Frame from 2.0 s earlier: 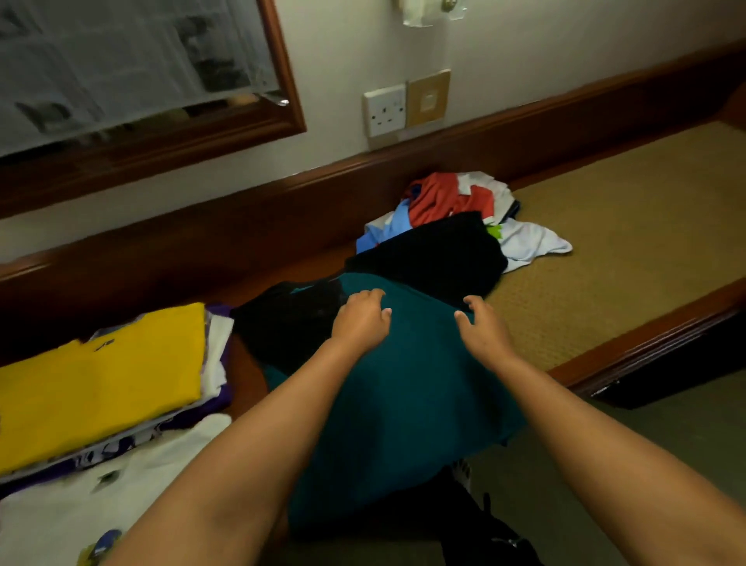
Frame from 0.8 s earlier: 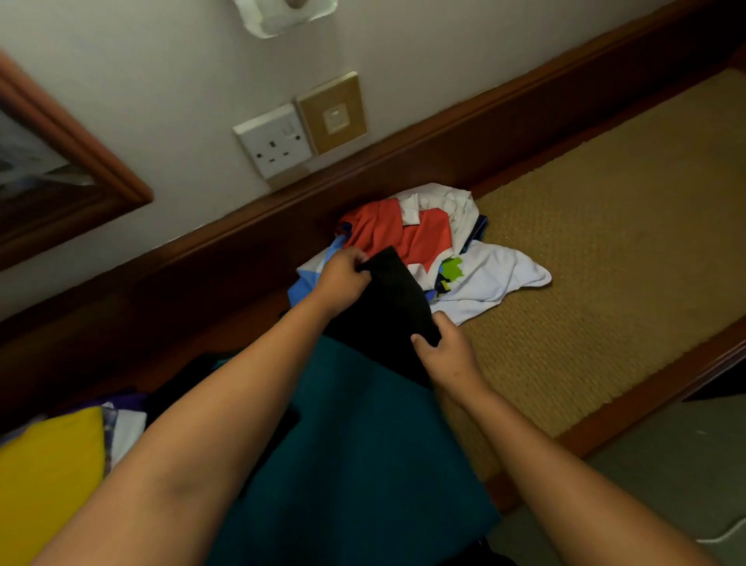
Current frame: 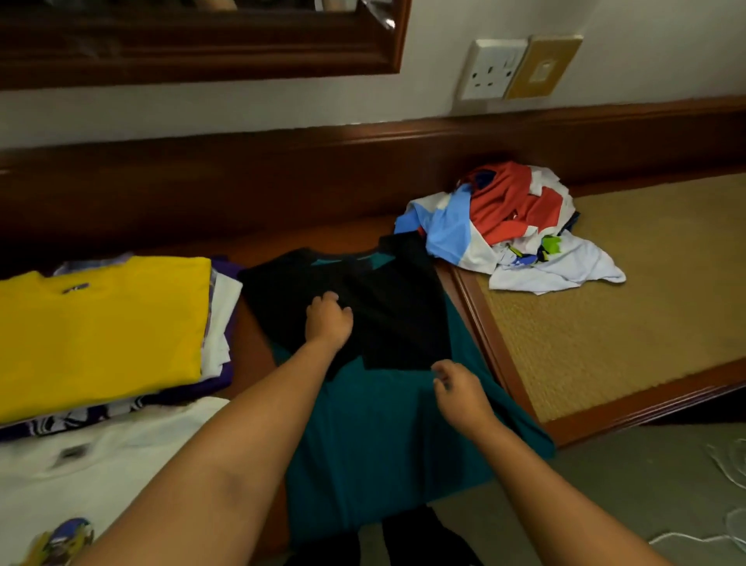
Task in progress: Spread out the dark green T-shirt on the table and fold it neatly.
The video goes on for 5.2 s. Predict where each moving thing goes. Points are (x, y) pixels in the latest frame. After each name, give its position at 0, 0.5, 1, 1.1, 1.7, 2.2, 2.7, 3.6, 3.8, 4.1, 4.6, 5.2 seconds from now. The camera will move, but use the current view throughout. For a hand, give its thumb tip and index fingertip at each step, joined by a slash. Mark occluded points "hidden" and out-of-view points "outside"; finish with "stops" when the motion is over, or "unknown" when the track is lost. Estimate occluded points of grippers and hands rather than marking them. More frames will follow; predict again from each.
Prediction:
dark green T-shirt with black sleeves: (379, 391) (381, 397) (378, 390) (379, 389) (377, 380) (381, 387) (385, 379) (389, 385) (374, 380) (386, 383) (390, 381) (389, 410)
left hand: (345, 306)/(334, 298) (345, 285)/(339, 288) (342, 269)/(338, 262) (346, 273)/(342, 262) (337, 272)/(321, 256) (359, 325)/(336, 301) (364, 334)/(357, 337) (374, 348)/(364, 329) (444, 377)/(446, 354) (500, 414)/(510, 392) (499, 403)/(505, 398) (445, 466)/(450, 444)
right hand: (437, 379)/(432, 367) (400, 271)/(388, 250) (407, 249)/(398, 245) (396, 265)/(389, 251) (419, 237)/(414, 227) (423, 327)/(424, 309) (408, 309)/(407, 295) (471, 334)/(462, 316) (541, 408)/(531, 394) (585, 472)/(574, 457) (539, 477)/(535, 463) outside

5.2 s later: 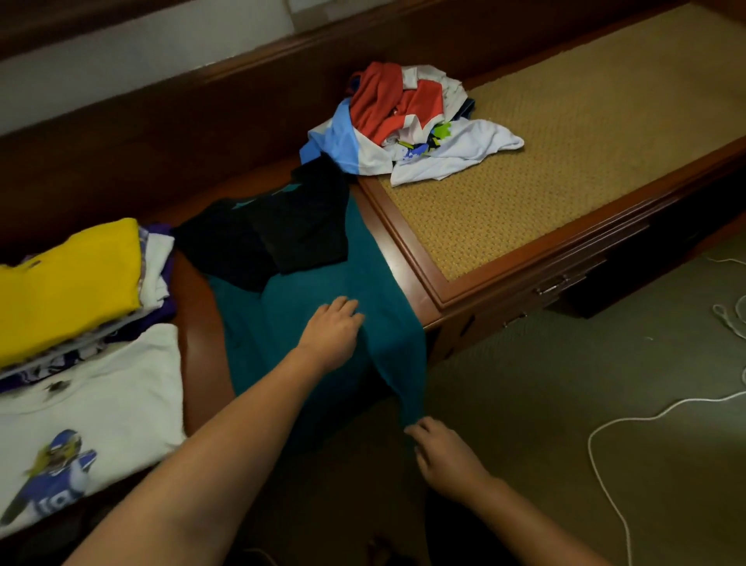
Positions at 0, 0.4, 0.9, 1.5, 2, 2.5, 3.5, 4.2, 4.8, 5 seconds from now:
dark green T-shirt with black sleeves: (305, 301) (296, 296) (305, 306) (317, 333) (324, 346) (328, 363) (318, 366) (287, 293) (292, 277) (289, 271)
left hand: (351, 327)/(360, 313) (302, 443)/(305, 434) (275, 431)/(258, 430) (288, 459)/(285, 455) (297, 494)/(288, 483) (306, 538)/(300, 523) (238, 510)/(228, 493) (174, 322)/(182, 313) (230, 312)/(222, 301) (228, 311)/(226, 307)
right hand: (414, 443)/(399, 419) (424, 412)/(416, 405) (410, 359)/(412, 348) (422, 388)/(419, 374) (434, 412)/(432, 404) (465, 443)/(455, 432) (465, 389)/(471, 345) (370, 232)/(362, 227) (349, 256)/(340, 241) (343, 250)/(340, 248)

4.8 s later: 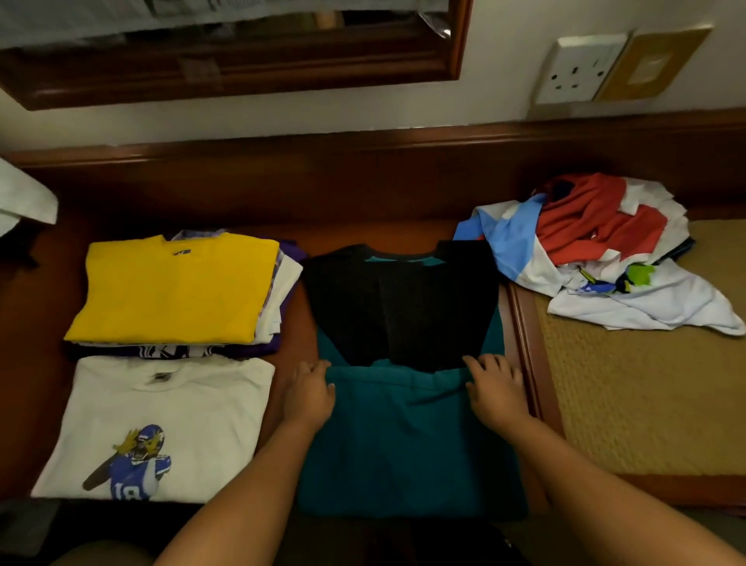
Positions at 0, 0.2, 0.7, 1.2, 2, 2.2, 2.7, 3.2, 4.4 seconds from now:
left hand: (330, 381)/(326, 360) (329, 377)/(327, 370) (340, 370)/(335, 372) (346, 369)/(344, 375) (339, 363)/(340, 367) (335, 346)/(339, 347) (321, 449)/(308, 439) (315, 487)/(312, 505) (284, 478)/(286, 467)
right hand: (471, 381)/(467, 354) (468, 372)/(465, 364) (454, 369)/(453, 366) (458, 373)/(451, 365) (466, 373)/(457, 362) (471, 350)/(462, 340) (495, 449)/(514, 432) (511, 474)/(510, 470) (540, 463)/(544, 447)

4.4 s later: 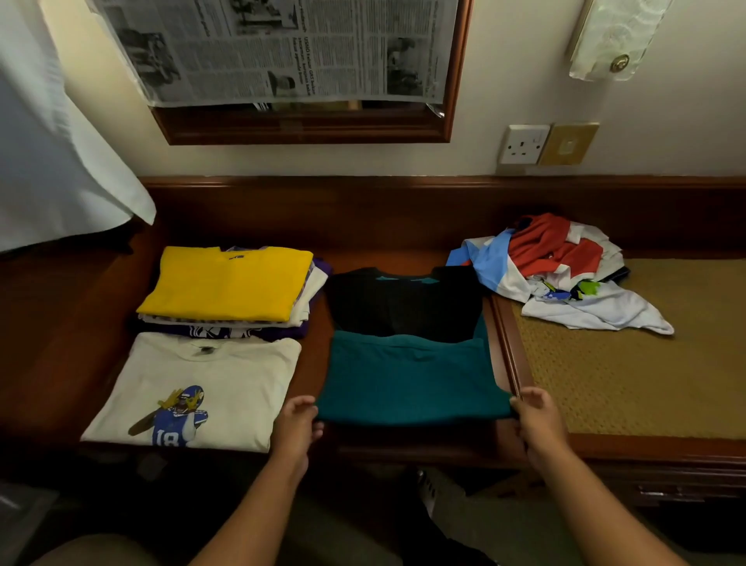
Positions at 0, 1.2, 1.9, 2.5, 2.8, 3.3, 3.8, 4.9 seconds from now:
dark green T-shirt with black sleeves: (408, 348) (408, 312) (407, 311) (406, 315) (406, 329) stops
left hand: (312, 411)/(315, 402) (335, 286)/(329, 284) (338, 305)/(335, 308) (331, 327)/(328, 332) (331, 343)/(322, 343) (367, 340)/(357, 321) (375, 307)/(370, 291) (367, 321)/(354, 311)
right hand: (515, 400)/(518, 390) (473, 278)/(480, 274) (475, 302)/(477, 299) (472, 325)/(474, 324) (473, 350)/(483, 355) (434, 339)/(450, 322) (409, 313)/(421, 297) (443, 321)/(459, 306)

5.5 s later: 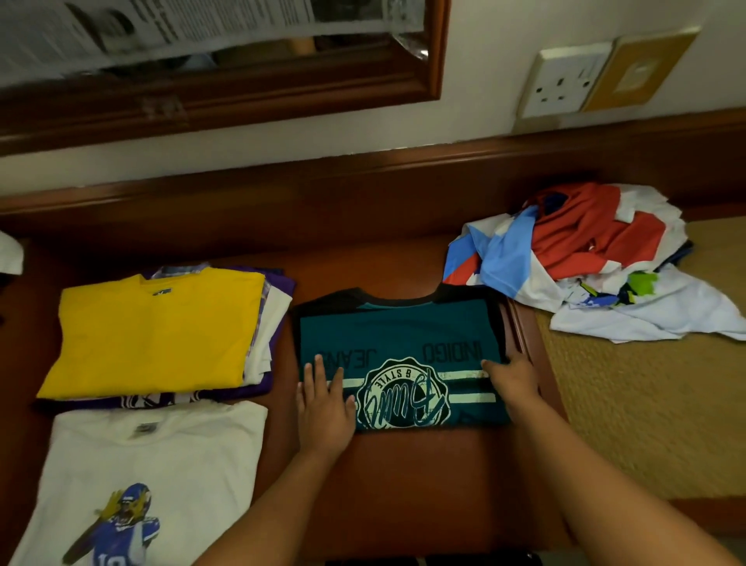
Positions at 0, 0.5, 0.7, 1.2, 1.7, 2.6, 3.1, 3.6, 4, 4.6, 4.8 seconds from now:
dark green T-shirt with black sleeves: (402, 362) (387, 364) (377, 360) (390, 350) (394, 358) (392, 361) (398, 364) stops
left hand: (352, 389)/(336, 362) (435, 345)/(433, 337) (432, 329)/(426, 328) (420, 323)/(432, 312) (290, 361)/(306, 367) (302, 431)/(299, 428) (289, 430)/(286, 426) (347, 419)/(328, 380) (311, 375)/(282, 365) (319, 367)/(301, 342) (320, 372)/(309, 342)
right hand: (483, 362)/(493, 358) (456, 355)/(458, 318) (449, 370)/(436, 345) (459, 357)/(452, 363) (498, 356)/(499, 355) (495, 399)/(497, 393) (524, 403)/(515, 383) (452, 393)/(473, 358) (482, 360)/(512, 344) (475, 354)/(480, 317) (476, 352)/(479, 318)

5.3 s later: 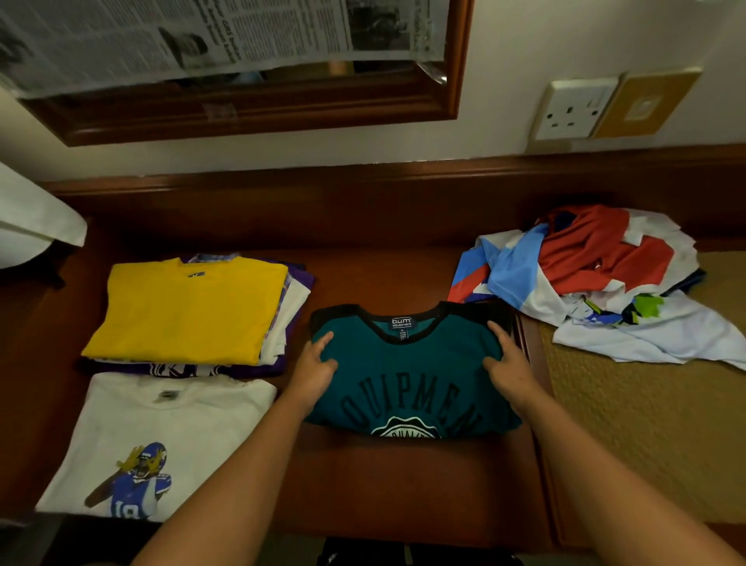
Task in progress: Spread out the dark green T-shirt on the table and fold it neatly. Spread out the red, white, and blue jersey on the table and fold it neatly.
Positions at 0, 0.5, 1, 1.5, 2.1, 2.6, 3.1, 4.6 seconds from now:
dark green T-shirt with black sleeves: (410, 373) (387, 394) (225, 451) (122, 465) (144, 457) (133, 463) (133, 463) hidden
left hand: (331, 361)/(331, 330) (297, 377)/(299, 337) (129, 427)/(139, 383) (37, 452)/(52, 411) (57, 473)/(45, 450) (75, 493)/(85, 458) (115, 474)/(120, 440) (586, 284)/(567, 257)
right hand: (485, 359)/(489, 321) (473, 379)/(479, 332) (318, 437)/(328, 384) (200, 446)/(215, 401) (228, 485)/(246, 448) (161, 504)/(214, 454) (207, 482)/(241, 446) (651, 297)/(668, 277)

